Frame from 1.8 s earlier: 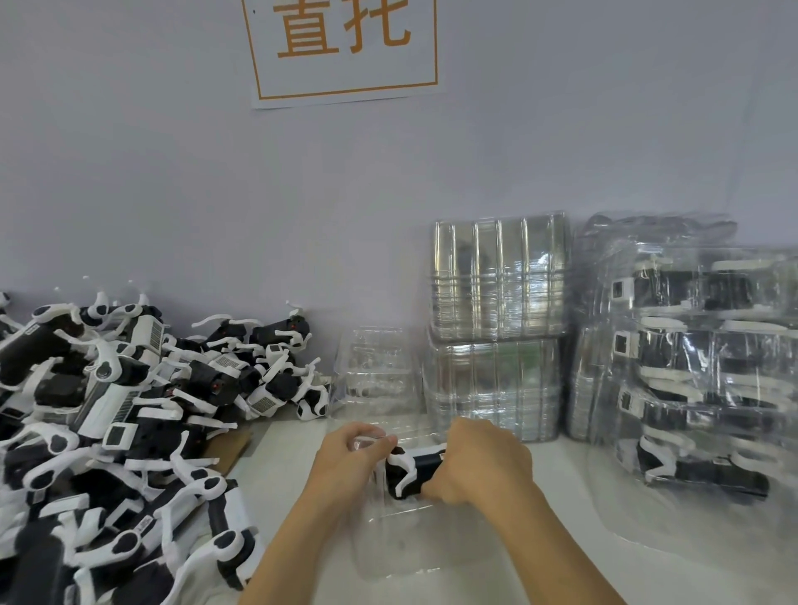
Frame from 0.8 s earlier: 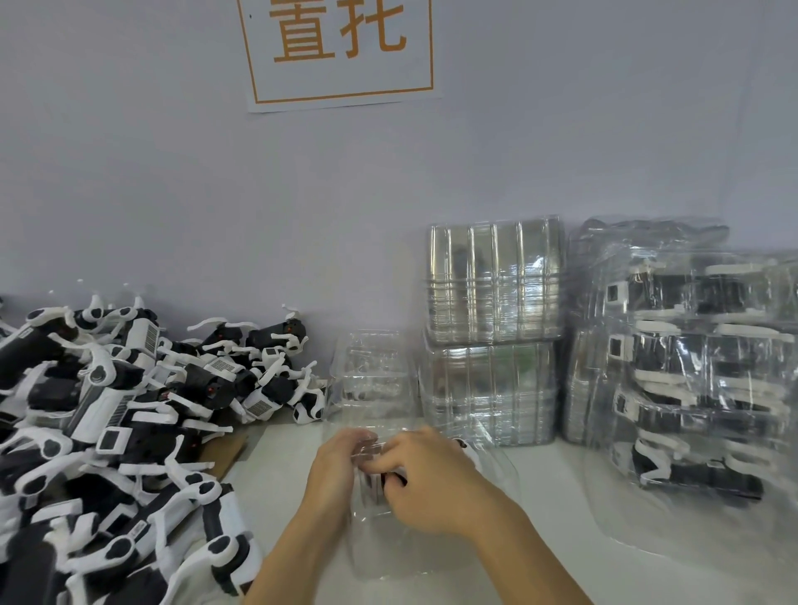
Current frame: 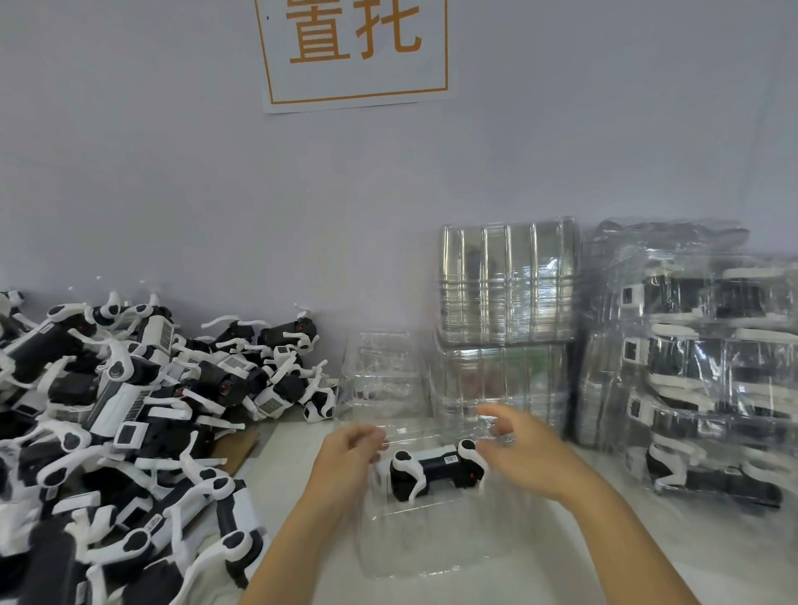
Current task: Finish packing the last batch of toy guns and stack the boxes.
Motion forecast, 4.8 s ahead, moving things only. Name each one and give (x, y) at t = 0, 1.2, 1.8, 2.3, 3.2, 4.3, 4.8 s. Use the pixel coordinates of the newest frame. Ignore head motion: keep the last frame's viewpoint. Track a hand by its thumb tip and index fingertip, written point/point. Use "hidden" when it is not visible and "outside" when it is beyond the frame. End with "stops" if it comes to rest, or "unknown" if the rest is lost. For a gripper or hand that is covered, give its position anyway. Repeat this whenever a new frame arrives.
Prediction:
black and white toy robot dog: (438, 470) (431, 474) (434, 476) (445, 476) (430, 471) (433, 462) (357, 346)
clear plastic blister tray: (440, 496) (437, 498) (435, 502) (439, 502) (432, 498) (435, 485) (352, 354)
left hand: (378, 434)/(385, 435) (375, 430)/(390, 423) (388, 430)/(395, 416) (436, 475)/(474, 488) (401, 436)/(422, 426) (452, 502)/(451, 435) (315, 350)/(354, 345)
right hand: (476, 440)/(468, 403) (398, 455)/(389, 439) (444, 463)/(438, 443) (453, 462)/(439, 442) (411, 487)/(431, 433) (487, 389)/(476, 376) (424, 376)/(419, 363)

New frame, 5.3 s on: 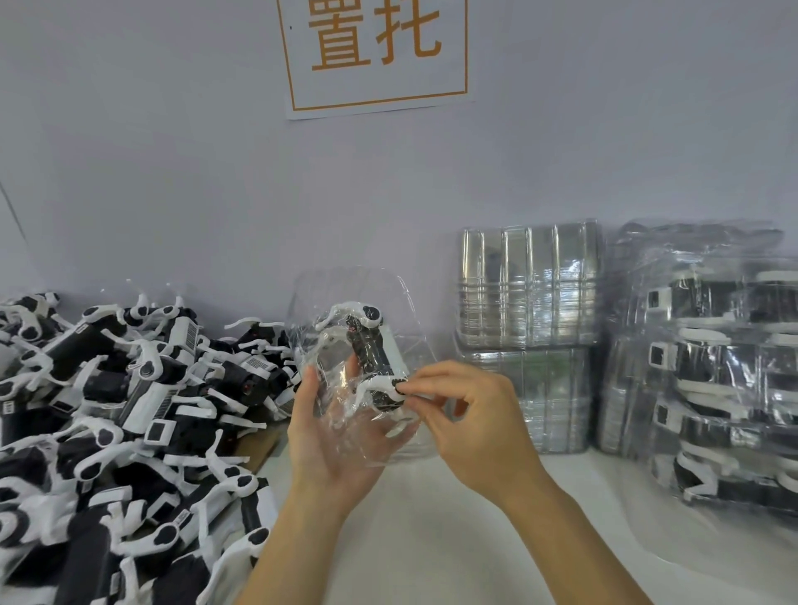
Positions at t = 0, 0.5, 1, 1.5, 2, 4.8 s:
black and white toy robot dog: (370, 353) (412, 369) (458, 345) (783, 156) (770, 234) (756, 238)
clear plastic blister tray: (364, 364) (405, 373) (465, 363) outside outside (785, 229)
left hand: (325, 356)/(372, 352) (381, 370)/(396, 350) (471, 367)/(462, 316) outside outside/(791, 215) unknown
right hand: (411, 398)/(399, 386) (442, 363)/(435, 312) (559, 347)/(536, 345) (517, 413)/(497, 398) (515, 417)/(488, 405) (721, 345)/(742, 295)

